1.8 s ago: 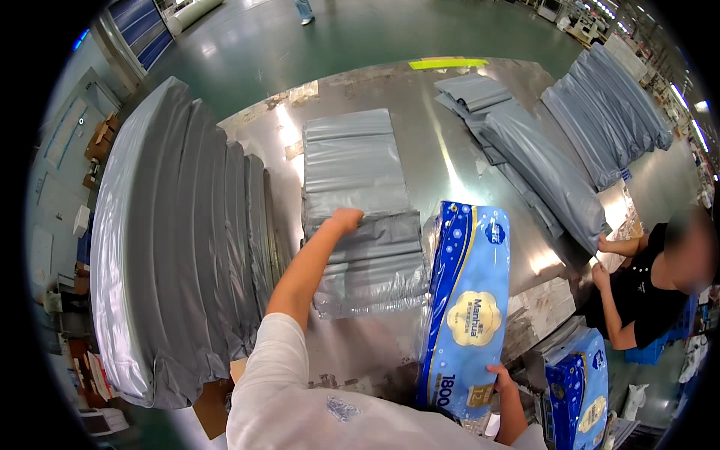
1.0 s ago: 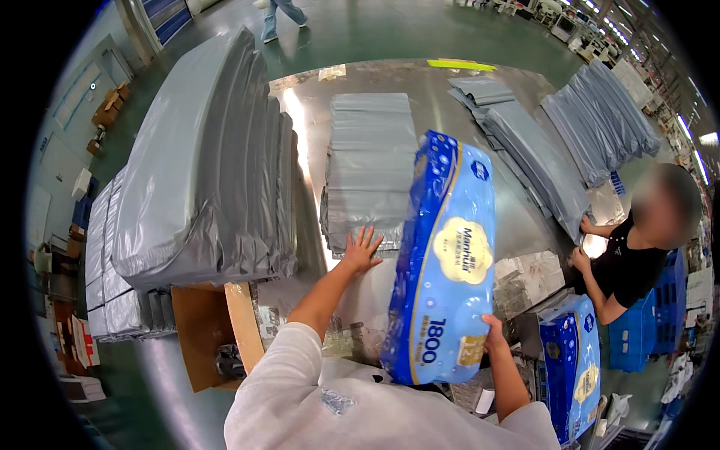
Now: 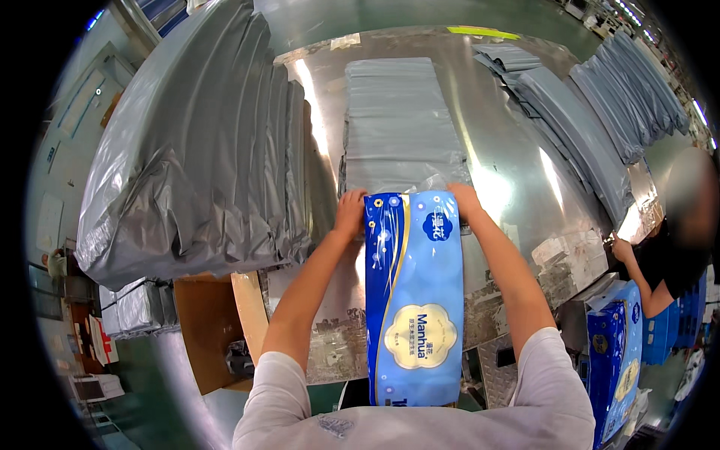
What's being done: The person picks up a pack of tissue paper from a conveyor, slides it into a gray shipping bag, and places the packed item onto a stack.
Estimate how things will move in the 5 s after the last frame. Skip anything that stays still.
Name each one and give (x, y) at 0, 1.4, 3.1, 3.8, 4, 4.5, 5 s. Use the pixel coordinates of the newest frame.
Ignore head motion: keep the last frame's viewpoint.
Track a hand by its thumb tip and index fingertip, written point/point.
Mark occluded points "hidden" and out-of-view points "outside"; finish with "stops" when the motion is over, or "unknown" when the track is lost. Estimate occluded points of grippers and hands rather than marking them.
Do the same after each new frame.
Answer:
blue tissue paper pack: (413, 304) (421, 344) hidden hidden hidden hidden hidden
gray plastic shipping bag: (399, 129) (417, 238) (395, 223) (409, 195) (402, 193) (404, 181) (370, 110)
left hand: (367, 208)/(369, 198) (382, 372)/(382, 365) (238, 376)/(237, 377) (348, 302)/(354, 294) (348, 283)/(349, 282) (368, 244)/(379, 242) (291, 348)/(258, 240)
right hand: (449, 196)/(449, 191) (454, 346)/(452, 339) (468, 325)/(464, 310) (468, 294)/(466, 286) (460, 273)/(463, 276) (455, 239)/(440, 240) (502, 283)/(468, 239)

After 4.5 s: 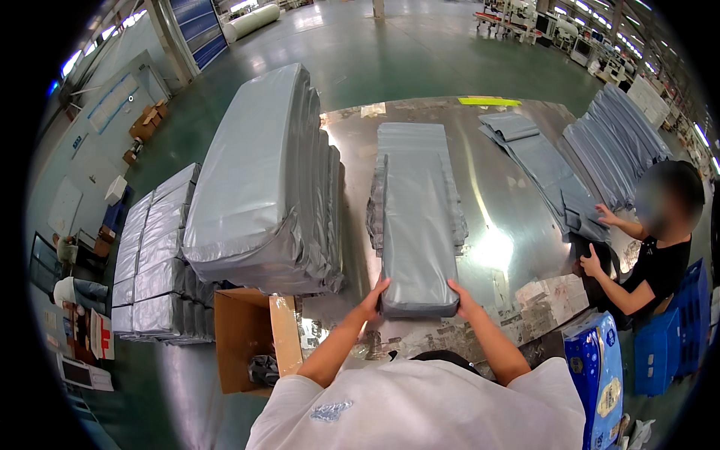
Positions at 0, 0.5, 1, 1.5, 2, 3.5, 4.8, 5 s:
gray plastic shipping bag: (417, 234) (407, 194) (239, 131) (214, 139) stops
blue tissue paper pack: (596, 380) (596, 380) (596, 380) (596, 380) (582, 325) (519, 248) (499, 258) (493, 260)
gray plastic shipping bag: hidden hidden (421, 169) (421, 169) (421, 169) (421, 169) (420, 181) (418, 186)
left hand: (388, 279)/(396, 279) (359, 310)/(339, 259) (135, 212)/(168, 198) (262, 305)/(268, 302) (364, 316)/(366, 313) (488, 293)/(467, 281) (410, 260)/(415, 242) (411, 265)/(417, 243)
right hand: (453, 279)/(442, 280) (473, 294)/(456, 271) (306, 162)/(283, 171) (511, 290)/(514, 285) (619, 369)/(620, 380) (531, 260)/(516, 258) (524, 270)/(512, 271) (523, 269)/(511, 269)

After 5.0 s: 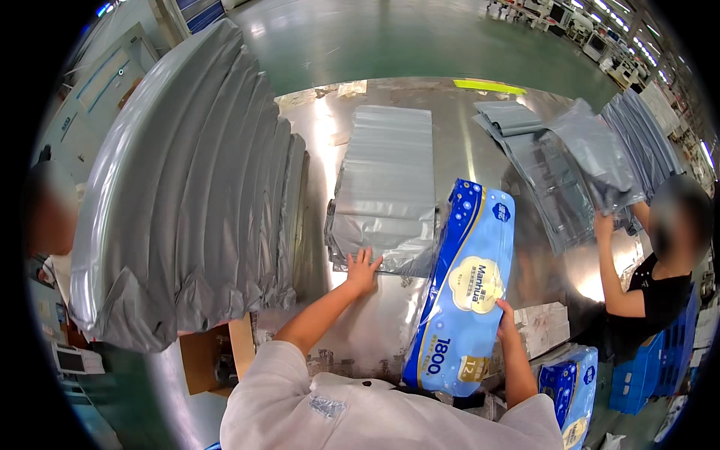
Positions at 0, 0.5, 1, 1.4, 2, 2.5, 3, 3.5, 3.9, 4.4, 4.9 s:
blue tissue paper pack: (464, 288) (386, 309) (373, 333) (378, 332) (378, 332) (367, 376) (370, 367) hidden hidden hidden hidden
gray plastic shipping bag: (386, 191) (390, 164) (385, 180) (390, 181) (389, 200) (373, 293) (369, 291) (373, 289) (371, 293) stops
left hand: (372, 280)/(381, 256) (344, 236)/(339, 215) (349, 263)/(354, 244) (347, 234)/(345, 230) (346, 255)/(344, 257) (321, 368)/(319, 364) (351, 381)/(358, 373) (320, 363)/(315, 364) (396, 377)/(397, 371) (346, 378)/(344, 370) (368, 375)/(365, 370)
right hand: (498, 301)/(486, 296) (417, 328)/(415, 320) (423, 254)/(424, 245) (432, 243)/(431, 242) (427, 264)/(430, 265) (407, 384)/(412, 381) (383, 393)/(393, 391) (411, 373)/(411, 378) (403, 375)/(400, 376) (398, 375)/(400, 379) (396, 373)/(395, 376)

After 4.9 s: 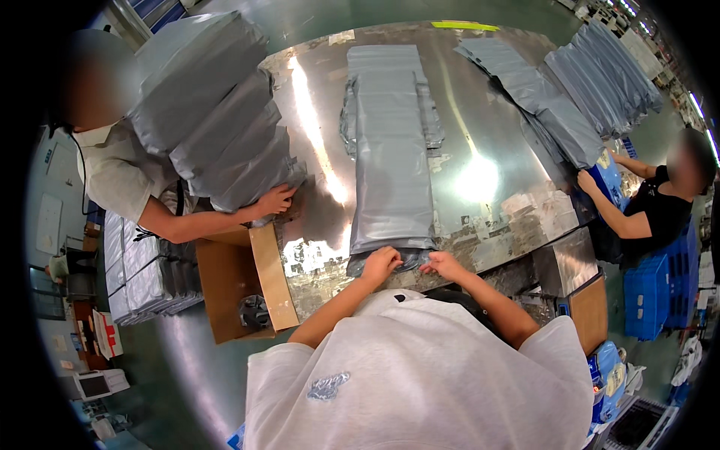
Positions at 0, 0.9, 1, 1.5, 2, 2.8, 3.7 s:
gray plastic shipping bag: (393, 174) (401, 173) (393, 176) (391, 172) (390, 156) (336, 153) (301, 137)
left hand: (403, 262)/(400, 258) (276, 295)/(271, 295) (259, 316)/(253, 316) (340, 259)/(353, 244) (348, 233)/(349, 234) (304, 216)/(312, 217) (374, 189)/(378, 177)
right hand: (429, 261)/(428, 265) (447, 263)/(444, 268) (448, 270)/(445, 274) (442, 255)/(425, 249) (440, 223)/(439, 228) (366, 200)/(376, 198) (504, 213)/(500, 214)

